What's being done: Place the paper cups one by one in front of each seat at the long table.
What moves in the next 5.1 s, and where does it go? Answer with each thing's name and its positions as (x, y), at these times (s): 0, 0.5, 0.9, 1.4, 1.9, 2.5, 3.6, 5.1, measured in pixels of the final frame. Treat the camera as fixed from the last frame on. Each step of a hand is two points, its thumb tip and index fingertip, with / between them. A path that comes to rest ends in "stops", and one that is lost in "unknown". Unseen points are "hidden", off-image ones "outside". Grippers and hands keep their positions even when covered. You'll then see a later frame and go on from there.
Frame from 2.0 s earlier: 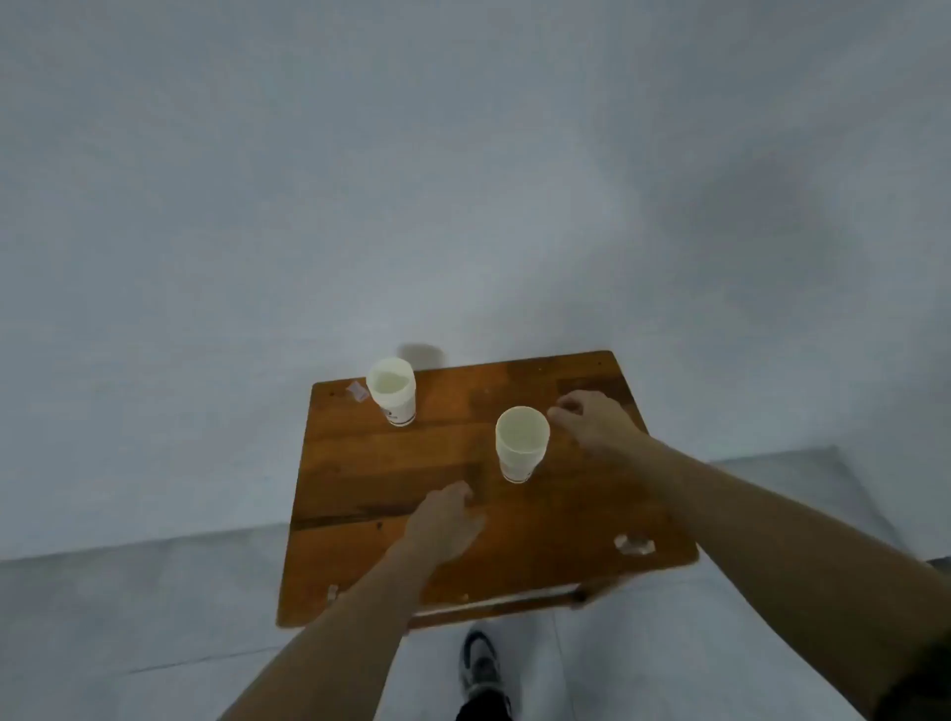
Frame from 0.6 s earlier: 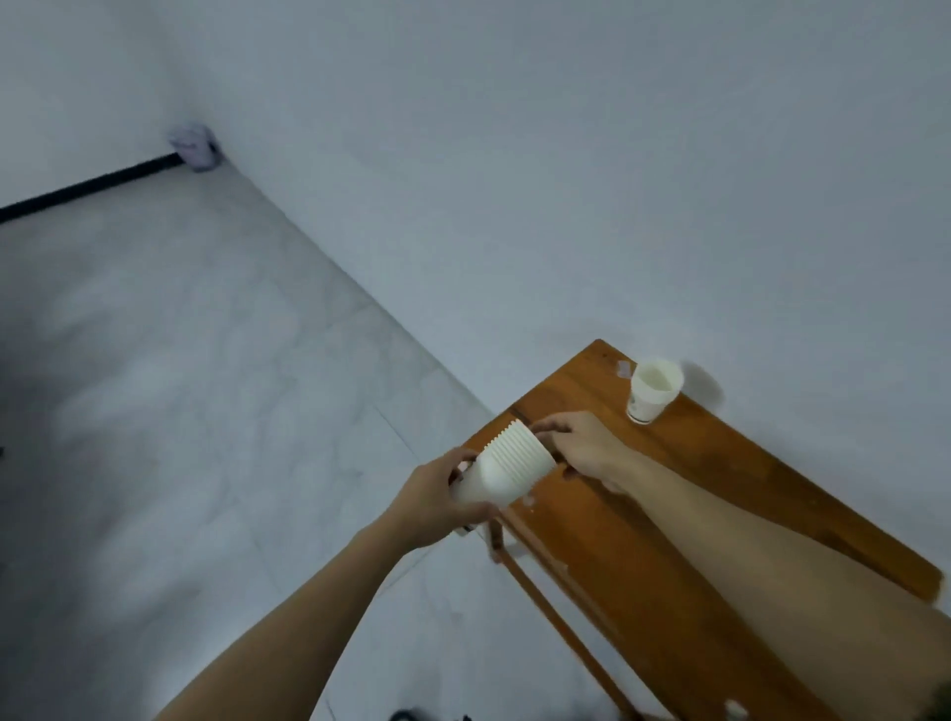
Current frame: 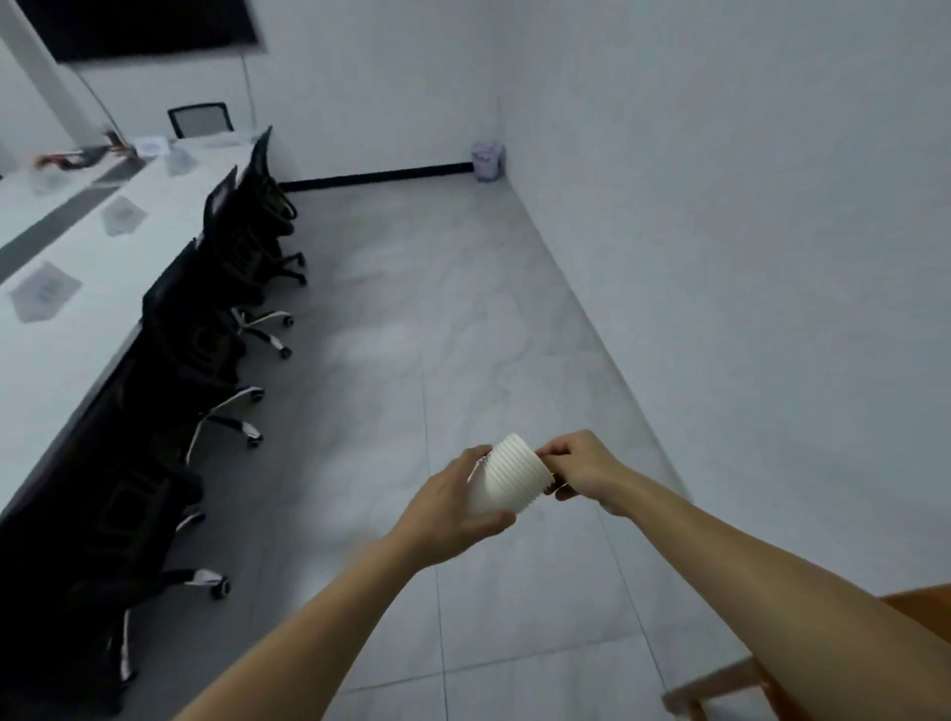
stack of white paper cups: (505, 479) (408, 331) (338, 268) (295, 198) (291, 159) (255, 133) (204, 119) (193, 148)
white paper cup: hidden hidden hidden hidden hidden hidden (205, 117) (145, 150)
left hand: (513, 515)/(494, 445) (415, 346)/(403, 299) (343, 279)/(331, 246) (296, 205)/(293, 183) (295, 165)/(288, 151) (260, 138)/(253, 125) (212, 125)/(196, 118) (201, 149)/(184, 155)
right hand: (542, 466)/(532, 473) (435, 326)/(432, 334) (360, 264)/(362, 271) (316, 201)/(319, 205) (306, 162)/(305, 162) (270, 135)/(268, 134) (209, 115)/(210, 115) (150, 144)/(152, 148)

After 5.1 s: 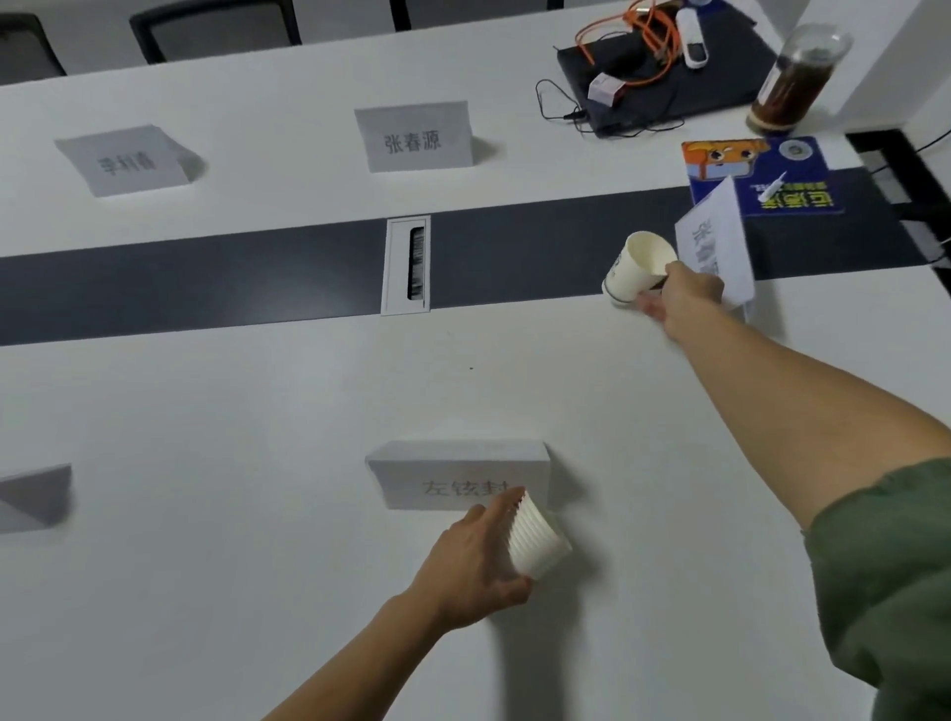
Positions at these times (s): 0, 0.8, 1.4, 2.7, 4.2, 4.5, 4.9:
stack of white paper cups: (529, 541) (490, 549) (283, 713) (256, 667) outside outside outside
left hand: (531, 584)/(519, 485) (499, 603)/(482, 492) outside/(266, 641) (264, 720)/(252, 593) outside outside outside
right hand: (670, 274)/(678, 274) (592, 368)/(591, 373) (340, 678)/(350, 675) (493, 399)/(506, 400) outside outside outside

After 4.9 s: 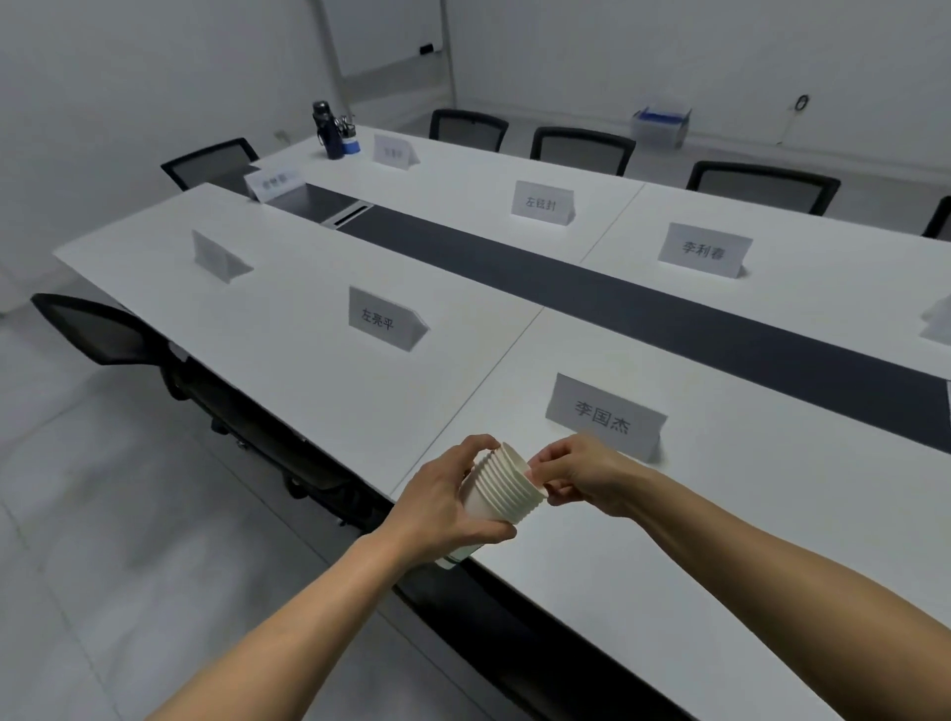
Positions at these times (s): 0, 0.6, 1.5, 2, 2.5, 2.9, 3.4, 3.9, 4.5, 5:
stack of white paper cups: (495, 494) (436, 394) (502, 411) (486, 399) (350, 381) (171, 389) (181, 338) (218, 285) (268, 283) (278, 285)
white paper cup: hidden (491, 391) (626, 382) (629, 381) (629, 381) (629, 381) (629, 381) (629, 381) (629, 381) hidden
white paper cup: hidden hidden hidden hidden hidden hidden hidden (284, 270) (396, 260) (402, 284)
left hand: (511, 532)/(503, 448) (438, 421)/(451, 367) (504, 430)/(511, 393) (490, 421)/(494, 381) (351, 409)/(358, 359) (159, 412)/(170, 360) (170, 357)/(177, 311) (219, 300)/(229, 268) (262, 293)/(280, 272) (277, 295)/(290, 274)
right hand: (528, 484)/(529, 481) (496, 389)/(499, 394) (646, 378)/(648, 384) (647, 350)/(652, 350) (387, 370)/(393, 383) (207, 384)/(213, 388) (218, 342)/(218, 339) (300, 271)/(304, 275) (412, 266)/(416, 272) (415, 289)/(421, 294)

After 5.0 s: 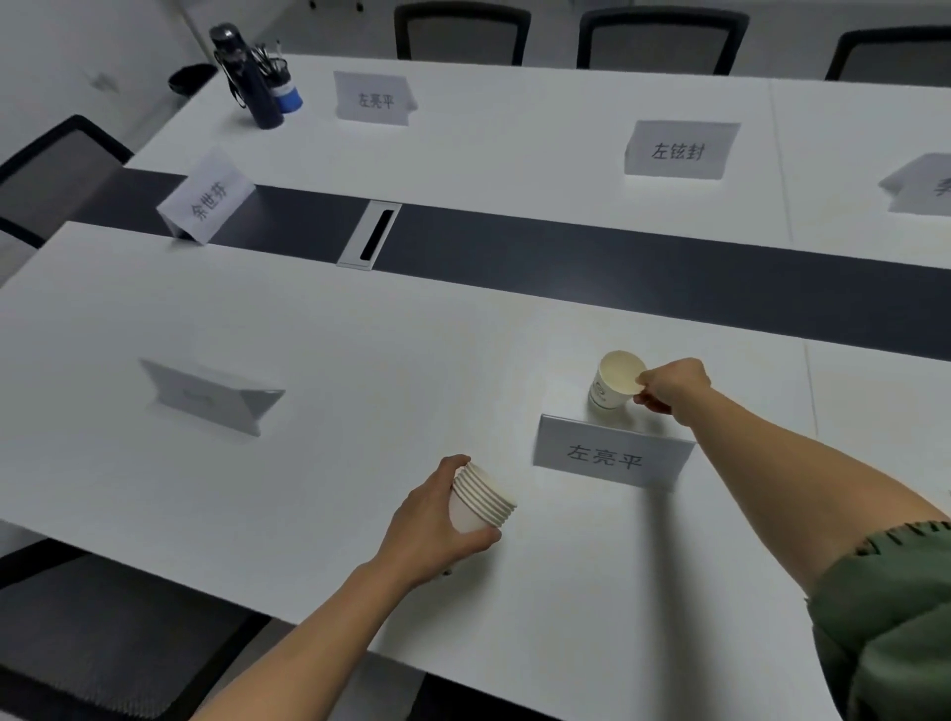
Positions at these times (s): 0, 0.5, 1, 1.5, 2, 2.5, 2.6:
stack of white paper cups: (477, 501) (428, 524) outside outside outside outside outside
left hand: (499, 532)/(474, 460) (456, 558)/(422, 481) outside/(84, 687) outside outside outside outside
right hand: (642, 382)/(652, 388) (603, 342)/(608, 346) (187, 610)/(214, 602) outside outside outside outside/(11, 359)

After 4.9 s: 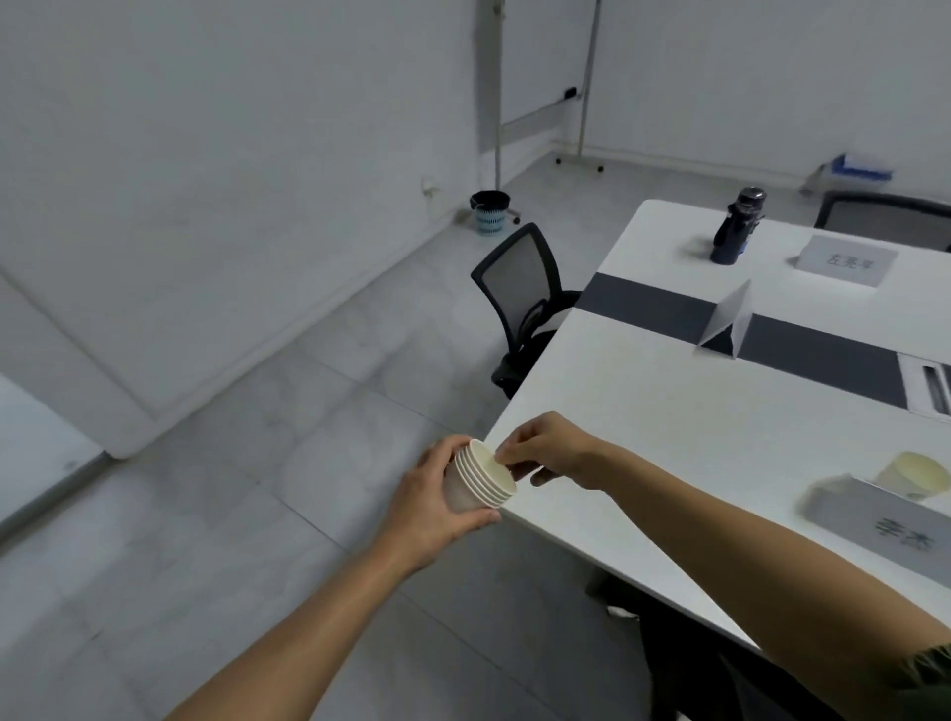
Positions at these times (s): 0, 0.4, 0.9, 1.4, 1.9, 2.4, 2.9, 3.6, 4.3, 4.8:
stack of white paper cups: (477, 479) (418, 393) (399, 286) (440, 235) (543, 223) (597, 212) (639, 231) (653, 245) (595, 184) (490, 147)
white paper cup: hidden hidden hidden (480, 258) (578, 249) (699, 250) (790, 309) (777, 330) stops
left hand: (501, 518)/(474, 443) (432, 417)/(417, 364) (403, 301)/(402, 262) (438, 251)/(457, 224) (537, 237)/(561, 217) (595, 218)/(615, 208) (636, 233)/(659, 232) (650, 249)/(671, 244) (591, 192)/(609, 179) (482, 152)/(497, 134)
right hand: (499, 457)/(504, 464) (442, 390)/(444, 392) (422, 288)/(420, 287) (479, 243)/(475, 243) (582, 238)/(573, 235) (704, 242)/(702, 245) (794, 303)/(795, 313) (783, 325)/(783, 334) (653, 207)/(651, 214) (500, 153)/(500, 155)

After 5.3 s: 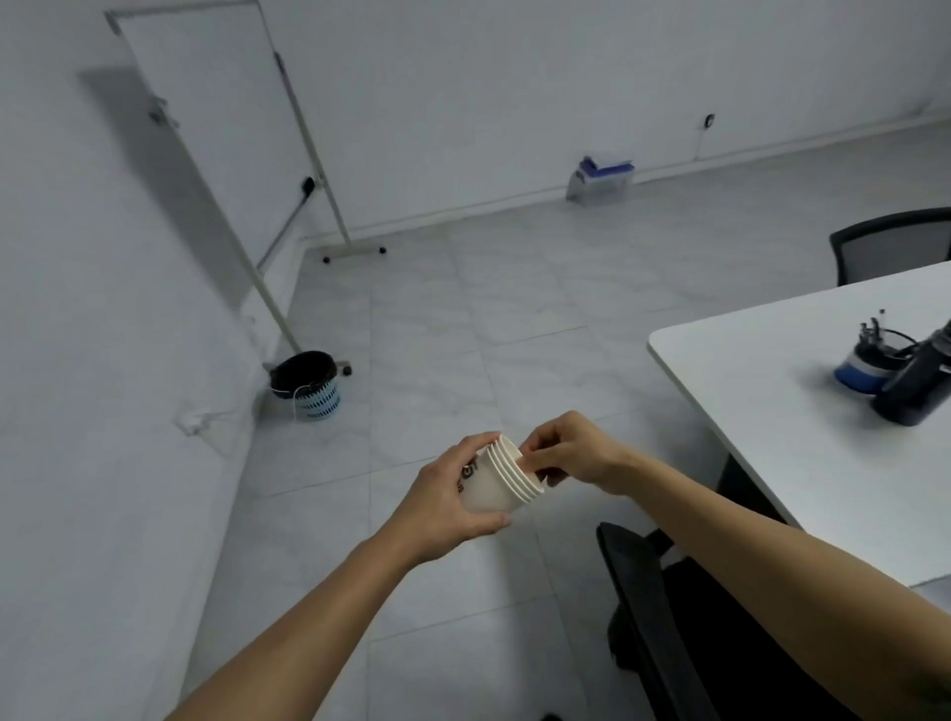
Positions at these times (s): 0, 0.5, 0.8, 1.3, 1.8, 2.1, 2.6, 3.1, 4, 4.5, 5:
stack of white paper cups: (496, 477) (462, 344) (434, 279) (489, 229) (551, 180) (599, 165) (706, 162) (837, 150) outside outside outside
white paper cup: hidden (483, 337) (469, 276) (504, 220) (563, 162) (605, 144) (708, 133) (844, 116) outside outside outside
left hand: (513, 519)/(503, 434) (468, 362)/(469, 309) (444, 296)/(447, 256) (490, 245)/(500, 213) (547, 193)/(561, 170) (592, 176)/(611, 156) (692, 170)/(725, 156) (817, 159)/(864, 144) outside outside outside
right hand: (520, 466)/(520, 468) (487, 338)/(485, 337) (478, 277)/(475, 278) (511, 216)/(517, 224) (568, 171)/(570, 174) (606, 161)/(610, 159) (710, 156)/(717, 162) (841, 143)/(851, 154) outside outside outside

